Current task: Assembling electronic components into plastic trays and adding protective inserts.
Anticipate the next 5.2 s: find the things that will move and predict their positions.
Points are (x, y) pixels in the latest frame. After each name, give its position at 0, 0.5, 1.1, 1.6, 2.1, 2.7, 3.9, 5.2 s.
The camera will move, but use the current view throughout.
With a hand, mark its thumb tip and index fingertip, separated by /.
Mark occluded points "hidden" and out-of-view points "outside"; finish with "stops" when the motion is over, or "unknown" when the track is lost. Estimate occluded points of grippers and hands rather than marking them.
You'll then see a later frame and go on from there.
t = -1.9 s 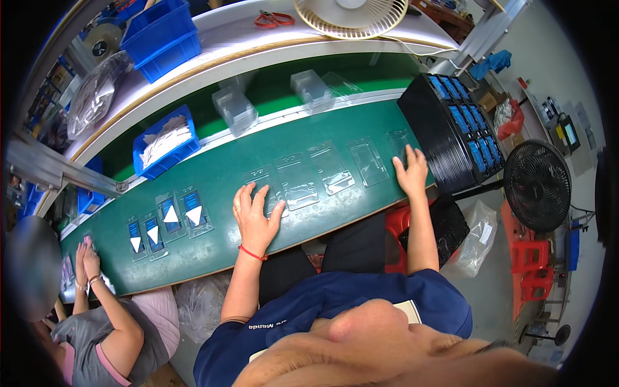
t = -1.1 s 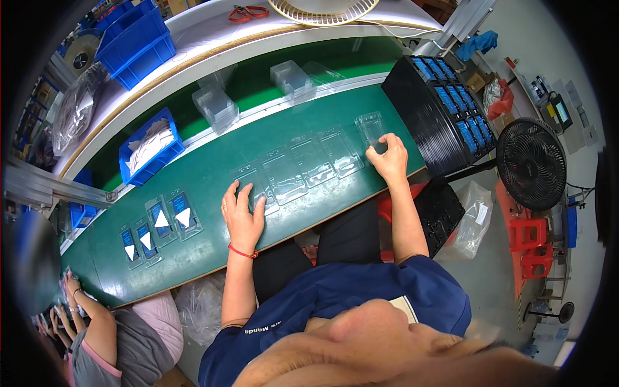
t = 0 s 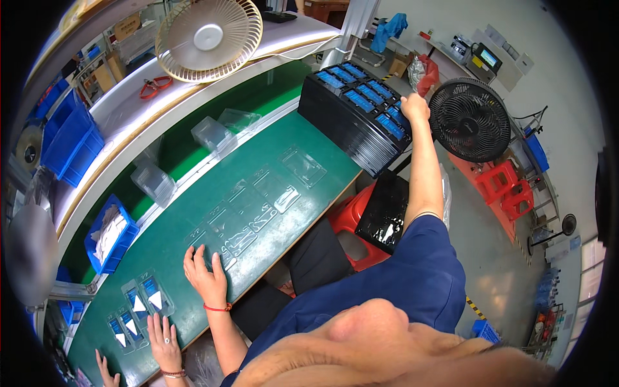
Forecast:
blue and black battery: hidden hidden hidden hidden hidden hidden (222, 252) (195, 267)
left hand: (214, 257)/(200, 249) (213, 258)/(200, 250) (213, 258)/(202, 251) (214, 258)/(203, 252) (213, 259)/(203, 254) (214, 259)/(205, 254) (247, 252)/(243, 234) (232, 269)/(221, 257)
right hand: (396, 96)/(404, 99) (391, 98)/(406, 97) (375, 106)/(395, 106) (366, 118)/(390, 119) (354, 89)/(376, 86) (345, 90)/(367, 83) (227, 241)/(222, 230) (230, 238)/(213, 215)

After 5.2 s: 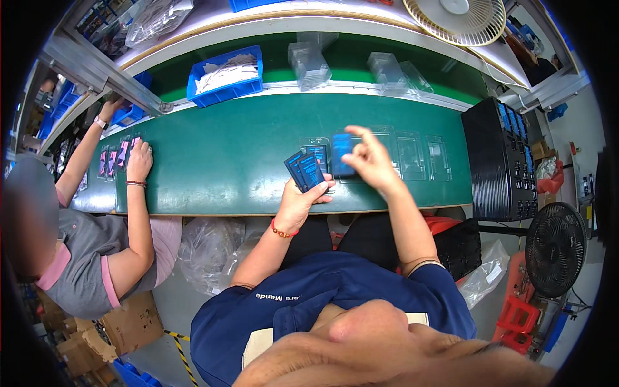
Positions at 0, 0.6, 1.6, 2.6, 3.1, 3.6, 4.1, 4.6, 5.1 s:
blue and black battery: (311, 171) (323, 168) (376, 161) (370, 160) (368, 164) (371, 164) (371, 164) (371, 165) (327, 161)
blue and black battery: (301, 171) (311, 170) (338, 167) (333, 164) (332, 164) (339, 161) (344, 160) (350, 159) (410, 156)
blue and black battery: (294, 170) (303, 170) (328, 168) (323, 164) (321, 164) (327, 158) (330, 159) (333, 158) (385, 167)
left hand: (324, 185)/(322, 168) (331, 182)/(329, 166) (349, 181)/(344, 162) (343, 177)/(340, 160) (342, 177)/(340, 159) (345, 174)/(344, 156) (347, 174)/(347, 157) (352, 173)/(349, 157) (392, 181)/(393, 168)
right hand: (344, 160)/(346, 131) (354, 168)/(353, 144) (380, 164)/(381, 145) (370, 163)/(382, 156) (370, 165)/(381, 163) (374, 163)/(382, 159) (372, 165)/(378, 161) (372, 165)/(379, 152) (410, 158)/(418, 138)

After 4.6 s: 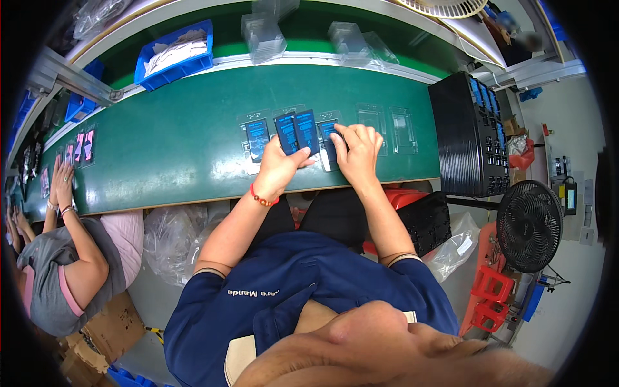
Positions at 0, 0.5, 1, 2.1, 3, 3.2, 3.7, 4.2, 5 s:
blue and black battery: (330, 138) (277, 138) stops
blue and black battery: (307, 133) (373, 128) (365, 129) (313, 135) stops
blue and black battery: (287, 134) (345, 140) (347, 137) (385, 134) (344, 117) stops
left hand: (309, 148)/(306, 131) (353, 155)/(354, 141) (354, 152)/(355, 138) (362, 167)/(364, 139) (197, 49)/(186, 43) (197, 56)/(189, 51) (197, 54)/(195, 41) (187, 51)/(185, 47) (215, 116)/(213, 110)
right hand: (331, 139)/(338, 125) (372, 130)/(381, 110) (367, 137)/(372, 128) (382, 140)/(389, 126) (323, 144)/(332, 111) (323, 144)/(332, 111) (323, 143)/(332, 111) (323, 143)/(332, 111) (232, 118)/(231, 111)

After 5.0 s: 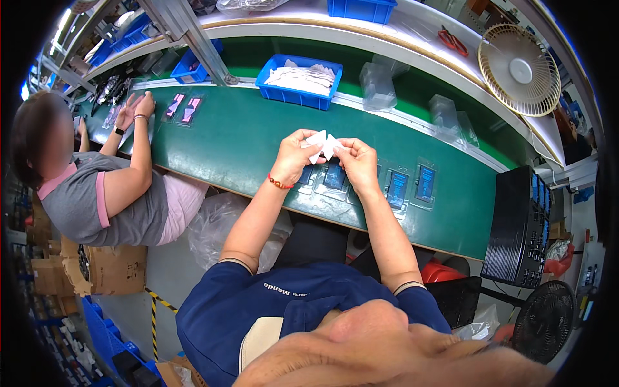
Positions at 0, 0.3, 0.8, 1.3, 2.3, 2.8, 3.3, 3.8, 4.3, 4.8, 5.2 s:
clear plastic blister tray: (306, 174) (306, 174) (306, 174) (306, 174) (306, 174) (306, 174) (293, 163) (183, 123) (186, 122) (198, 120) (198, 120)
clear plastic blister tray: (335, 176) (335, 176) (335, 176) (335, 176) (335, 176) (335, 176) (323, 168) (199, 125) (190, 121) (237, 120) (237, 120)
clear plastic blister tray: (365, 182) (365, 182) (365, 182) (365, 182) (365, 182) (365, 182) (350, 179) (218, 128) (180, 110) stops
clear plastic blister tray: (397, 191) (397, 191) (397, 191) (397, 191) (397, 191) (397, 191) (379, 193) (242, 135) (188, 119) stops
clear plastic blister tray: (425, 185) (425, 185) (425, 185) (425, 185) (425, 185) (425, 185) (408, 179) (265, 126) (208, 114) stops
blue and black battery: (306, 173) (306, 173) (306, 173) (306, 173) (306, 173) (306, 173) (295, 160) (183, 123) (186, 122) (198, 120) (198, 120)
blue and black battery: (335, 174) (335, 174) (335, 174) (335, 174) (335, 174) (335, 174) (324, 165) (199, 124) (191, 120) (239, 120) (239, 120)
blue and black battery: (367, 181) (367, 181) (367, 181) (367, 181) (367, 181) (367, 181) (351, 176) (218, 127) (181, 109) stops
blue and black battery: (397, 189) (397, 189) (397, 189) (397, 189) (397, 189) (397, 189) (380, 190) (242, 133) (189, 119) stops
blue and black battery: (426, 184) (426, 184) (426, 184) (426, 184) (426, 184) (426, 184) (409, 178) (266, 125) (209, 113) stops
white triangular insert: (331, 146) (333, 171) hidden hidden (333, 172) (333, 172) (324, 169) (197, 127) (189, 121) (236, 122) (236, 122)
white triangular insert: hidden (316, 154) (307, 158) (366, 172) (366, 176) (366, 176) (347, 171) (216, 123) (209, 117) stops
white triangular insert: (313, 152) (300, 161) (287, 164) (301, 154) (304, 157) (304, 157) (293, 153) (183, 120) (186, 119) (203, 115) (203, 115)
white triangular insert: (317, 139) (302, 146) (291, 151) (330, 173) (392, 187) (394, 186) (381, 189) (239, 136) (183, 121) stops
white triangular insert: hidden hidden hidden hidden (289, 78) (420, 182) (347, 154) (268, 129) (205, 115) stops
clear plastic blister tray: hidden hidden hidden hidden hidden hidden hidden hidden hidden (468, 138) (405, 168)
clear plastic blister tray: hidden hidden hidden hidden hidden hidden hidden hidden hidden (471, 142) (417, 176)
left hand: (321, 141)/(320, 134) (308, 150)/(305, 142) (294, 155)/(290, 142) (330, 161)/(331, 143) (295, 78)/(290, 73) (371, 186)/(372, 173) (331, 183)/(310, 158) (202, 134)/(192, 121) (193, 128)/(182, 114) (338, 168)/(340, 163) (400, 174)/(398, 174)
right hand: (334, 148)/(334, 142) (339, 165)/(342, 155) (309, 169)/(313, 163) (363, 186)/(366, 179) (393, 191)/(406, 178) (415, 181)/(419, 175) (377, 224)/(385, 181) (238, 158)/(248, 125) (448, 110)/(456, 96) (458, 154)/(470, 148) (403, 198)/(414, 181)

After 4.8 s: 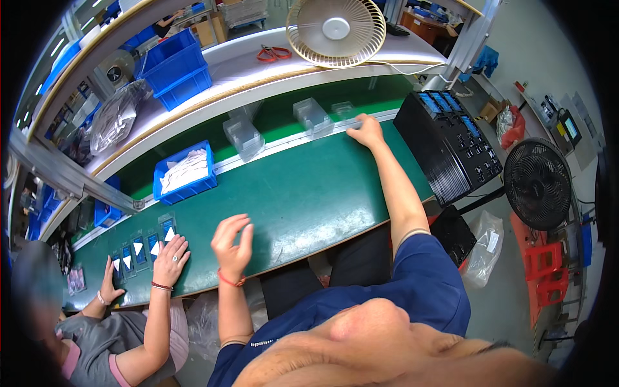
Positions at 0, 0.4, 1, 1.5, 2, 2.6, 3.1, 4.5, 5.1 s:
clear plastic blister tray: (345, 115) (302, 184) (287, 205) stops
clear plastic blister tray: (347, 117) (308, 186) (318, 199) stops
clear plastic blister tray: hidden hidden (311, 115) (293, 146) (249, 207) (256, 212) stops
clear plastic blister tray: hidden hidden (313, 116) (296, 148) (340, 166) (338, 182) stops
left hand: (248, 225)/(246, 220) (303, 192)/(302, 193) (271, 211)/(265, 206) (273, 205)/(272, 199) (240, 210)/(244, 212) (240, 223)/(236, 218) (235, 223)/(234, 222) (233, 224)/(234, 226) (238, 220)/(239, 221)
right hand: (347, 134)/(355, 121) (319, 208)/(321, 187) (307, 127)/(327, 111) (300, 170)/(305, 144) (338, 187)/(348, 164) (445, 122)/(454, 118) (462, 121)/(468, 115) (430, 94)/(440, 88) (424, 94)/(434, 89)

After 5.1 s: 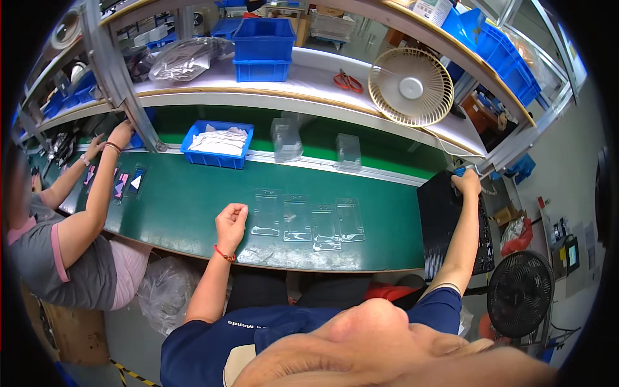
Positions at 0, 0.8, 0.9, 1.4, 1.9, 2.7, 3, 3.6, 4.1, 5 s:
clear plastic blister tray: (267, 213) (267, 213) (267, 213) (267, 213) (266, 197) (255, 201) (255, 201) (262, 208) stops
blue and black battery: hidden (286, 230) (286, 220) (271, 211) (273, 202) (261, 200) (259, 200) (262, 207) stops
blue and black battery: hidden (270, 230) (258, 231) (248, 228) (256, 228) (253, 224) (250, 221) (306, 218) (300, 221) (301, 221)
blue and black battery: hidden hidden hidden (238, 231) (246, 227) (243, 224) (240, 221) (278, 236) (286, 235) (330, 230)
blue and black battery: hidden hidden hidden (235, 233) (243, 229) (240, 226) (237, 222) (269, 233) (270, 233) (309, 240)
left hand: (246, 209)/(246, 211) (279, 241)/(281, 226) (264, 240)/(264, 223) (251, 238)/(251, 225) (254, 239)/(258, 221) (250, 233)/(254, 213) (247, 231)/(254, 215) (280, 241)/(284, 231) (282, 240)/(283, 229) (312, 249)/(317, 237)
right hand: (455, 177)/(466, 176) (282, 226)/(281, 212) (280, 217)/(285, 198) (268, 210)/(276, 196) (273, 199)/(280, 185) (261, 206)/(259, 193) (264, 210)/(259, 195) (304, 216)/(306, 201) (300, 220)/(301, 206) (335, 230)/(334, 222)

